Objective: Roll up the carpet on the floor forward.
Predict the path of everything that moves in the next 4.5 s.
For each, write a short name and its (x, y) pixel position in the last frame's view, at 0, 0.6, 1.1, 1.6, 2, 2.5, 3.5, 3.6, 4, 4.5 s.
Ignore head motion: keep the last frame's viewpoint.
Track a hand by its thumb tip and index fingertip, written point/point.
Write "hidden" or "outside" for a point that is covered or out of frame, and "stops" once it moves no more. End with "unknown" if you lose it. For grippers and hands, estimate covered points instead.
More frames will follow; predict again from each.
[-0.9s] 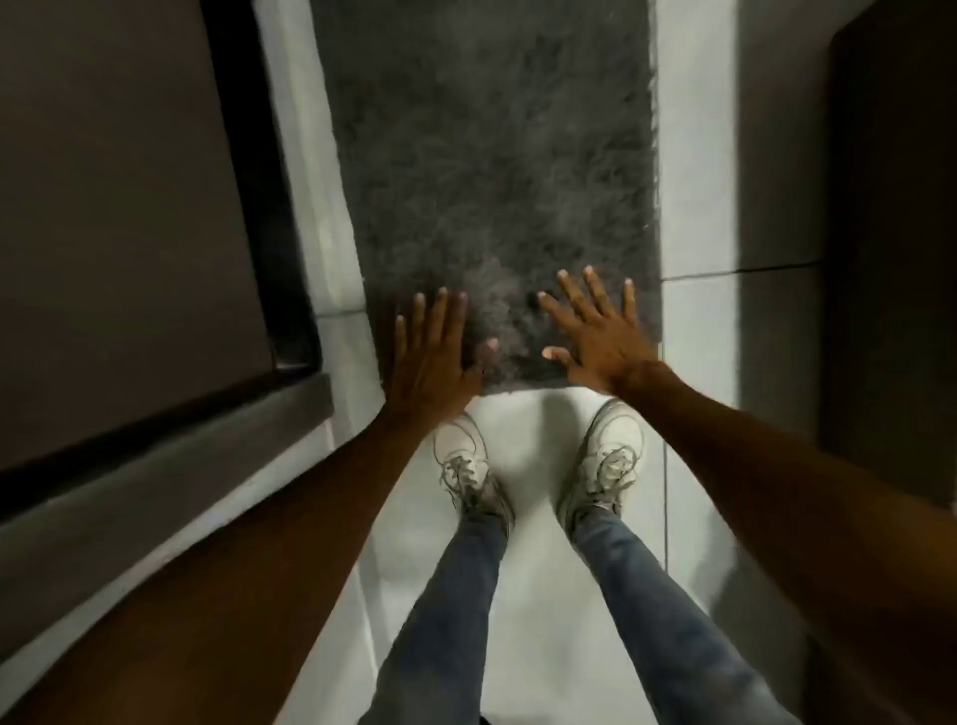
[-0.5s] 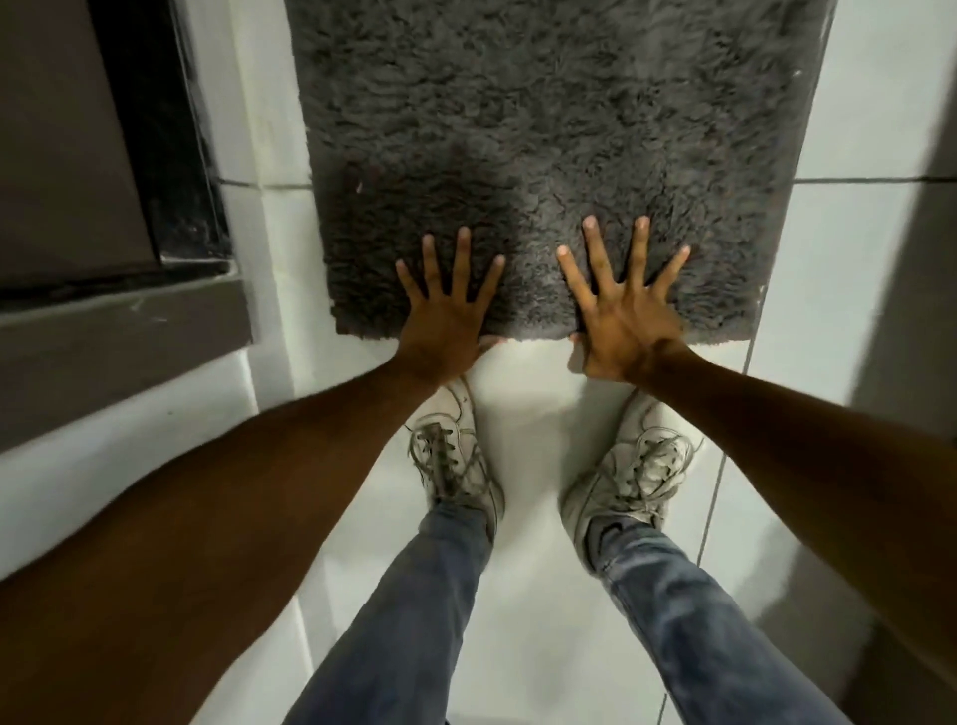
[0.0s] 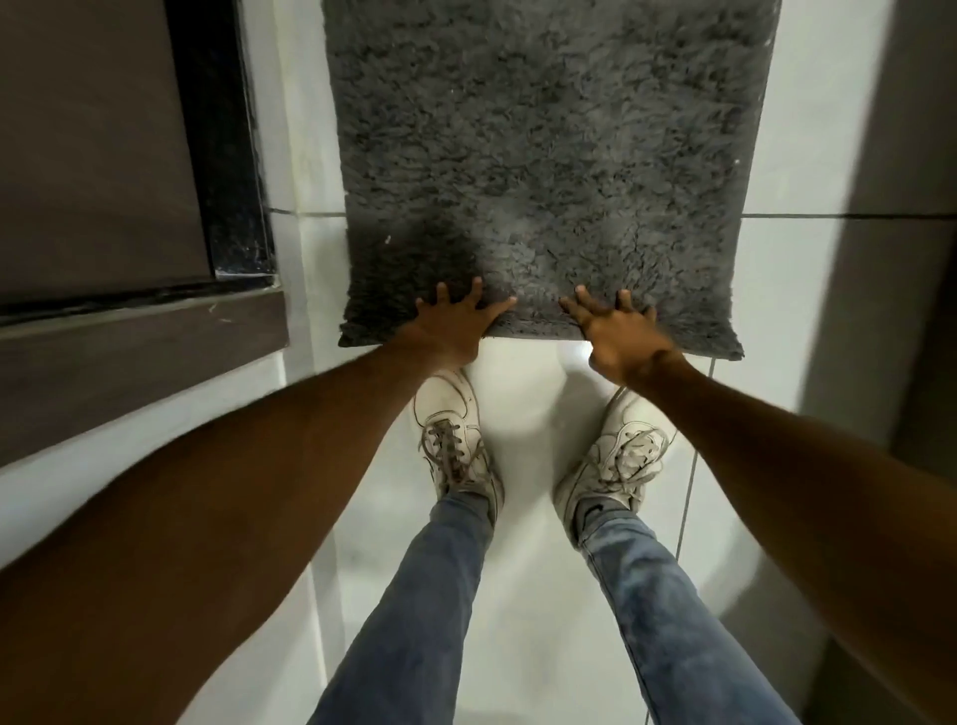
gray shaggy carpet with cream backing: (546, 164) (544, 163) (544, 177) (545, 168) (546, 174) (547, 135) (542, 155) (541, 153) (545, 114) (547, 120)
left hand: (462, 338)/(511, 297) (488, 315)/(475, 267) (489, 312)/(472, 286) (507, 296)/(505, 255) (542, 281)/(530, 222) (524, 278)/(520, 230) (531, 282)/(516, 220) (524, 277)/(514, 219) (539, 275)/(516, 233) (526, 288)/(514, 216)
right hand: (601, 345)/(566, 298) (598, 300)/(606, 274) (605, 309)/(609, 285) (589, 300)/(593, 267) (557, 285)/(582, 224) (575, 270)/(593, 241) (565, 278)/(572, 211) (569, 269)/(574, 211) (557, 279)/(570, 237) (550, 261)/(571, 193)

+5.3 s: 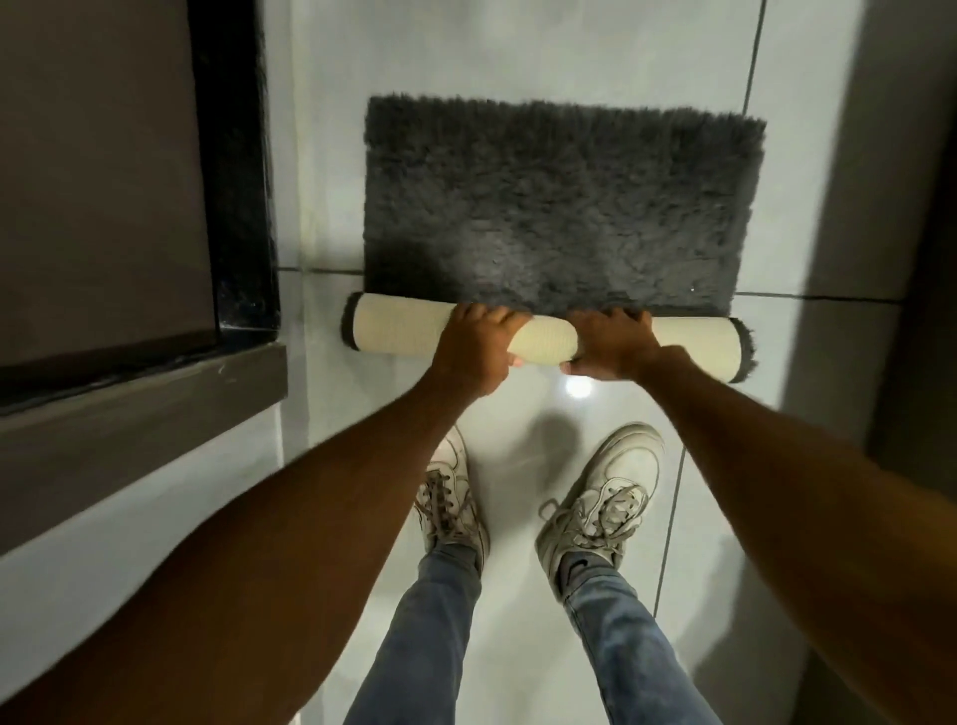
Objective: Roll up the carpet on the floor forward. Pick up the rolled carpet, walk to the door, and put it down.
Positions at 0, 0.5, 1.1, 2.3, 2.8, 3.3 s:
gray shaggy carpet with cream backing: (553, 239) (561, 218) (565, 331) (706, 110) hidden hidden
left hand: (521, 357)/(525, 307) (535, 346)/(524, 255) (533, 390)/(530, 321) (544, 338)/(528, 169) unknown
right hand: (561, 369)/(564, 316) (563, 348)/(585, 244) (580, 399)/(583, 333) (623, 221)/(694, 163) unknown

